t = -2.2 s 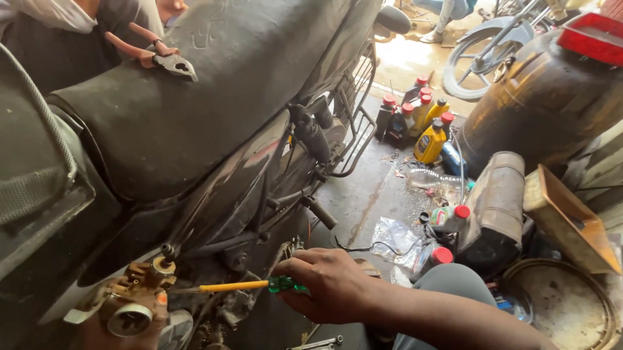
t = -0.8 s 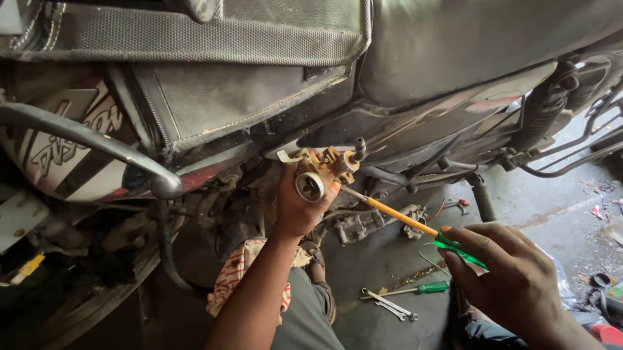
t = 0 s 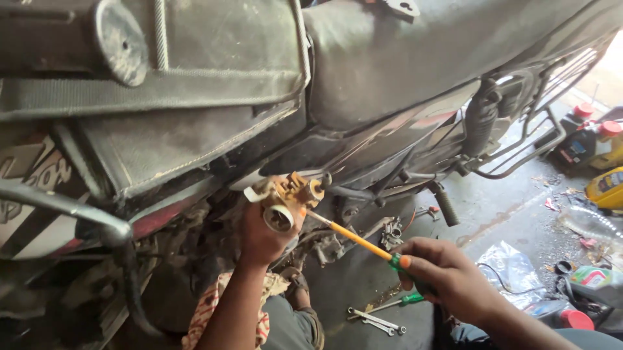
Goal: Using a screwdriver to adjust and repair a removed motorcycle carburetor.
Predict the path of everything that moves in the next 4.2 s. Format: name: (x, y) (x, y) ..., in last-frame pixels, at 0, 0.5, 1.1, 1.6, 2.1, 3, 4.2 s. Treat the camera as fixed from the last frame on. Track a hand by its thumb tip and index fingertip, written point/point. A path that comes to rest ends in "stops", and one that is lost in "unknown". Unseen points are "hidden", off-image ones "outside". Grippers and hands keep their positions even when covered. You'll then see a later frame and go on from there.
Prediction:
brass-colored motorcycle carburetor: (285, 198) (283, 194) (279, 193) (276, 192) (283, 191) (254, 184) (276, 186)
screwdriver with yellow shaft and green handle: (375, 250) (367, 241) (363, 238) (365, 233) (364, 232) (401, 201) (362, 229)
left hand: (303, 215)/(284, 184) (302, 212)/(283, 180) (295, 206)/(279, 182) (294, 203)/(278, 183) (294, 198)/(272, 177) (274, 215)/(273, 205) (296, 198)/(272, 171)
right hand: (402, 264)/(395, 265) (391, 258)/(395, 255) (386, 257)/(392, 257) (387, 260)/(390, 239) (385, 253)/(390, 250) (408, 238)/(412, 215) (393, 254)/(384, 235)

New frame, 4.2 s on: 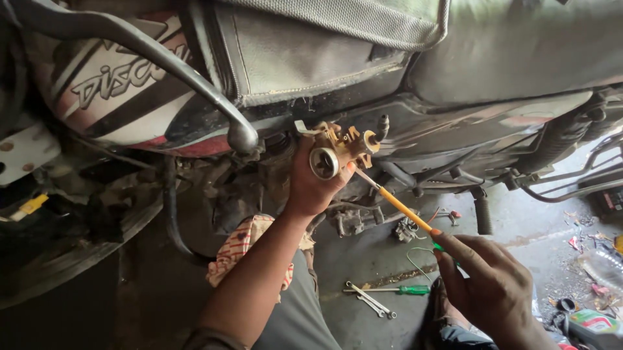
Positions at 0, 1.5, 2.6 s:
brass-colored motorcycle carburetor: (334, 149) (342, 159) (340, 157)
screwdriver with yellow shaft and green handle: (414, 218) (406, 229) (417, 228)
right hand: (440, 253)/(438, 231) (435, 254)/(419, 240) (446, 261)/(441, 231)

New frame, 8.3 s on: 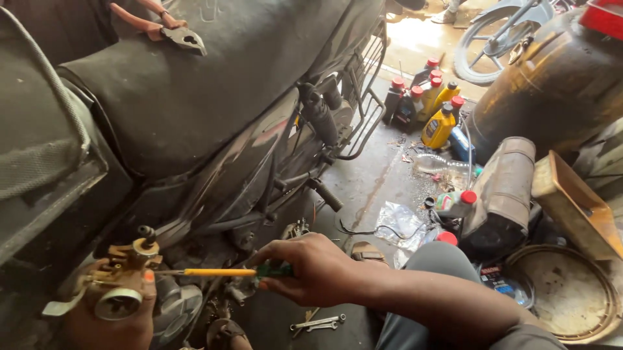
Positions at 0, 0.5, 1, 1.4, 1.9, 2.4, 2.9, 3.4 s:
brass-colored motorcycle carburetor: hidden (121, 279) (133, 275) (113, 289) (109, 291) (116, 285) stops
screwdriver with yellow shaft and green handle: (236, 272) (239, 271) (248, 261) (251, 269) (240, 277) (243, 277) (243, 273) (247, 274)
right hand: (265, 288)/(257, 266) (274, 280)/(262, 260) (298, 260)/(277, 240) (292, 267)/(283, 241) (279, 287)/(267, 264) (281, 286)/(267, 264) (276, 281)/(262, 258) (293, 273)/(266, 274)

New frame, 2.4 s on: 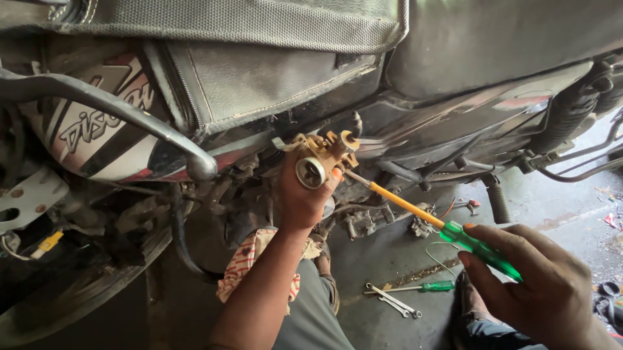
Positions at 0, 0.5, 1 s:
right hand: (466, 252)/(473, 225) (465, 244)/(469, 217) (480, 249)/(466, 232)

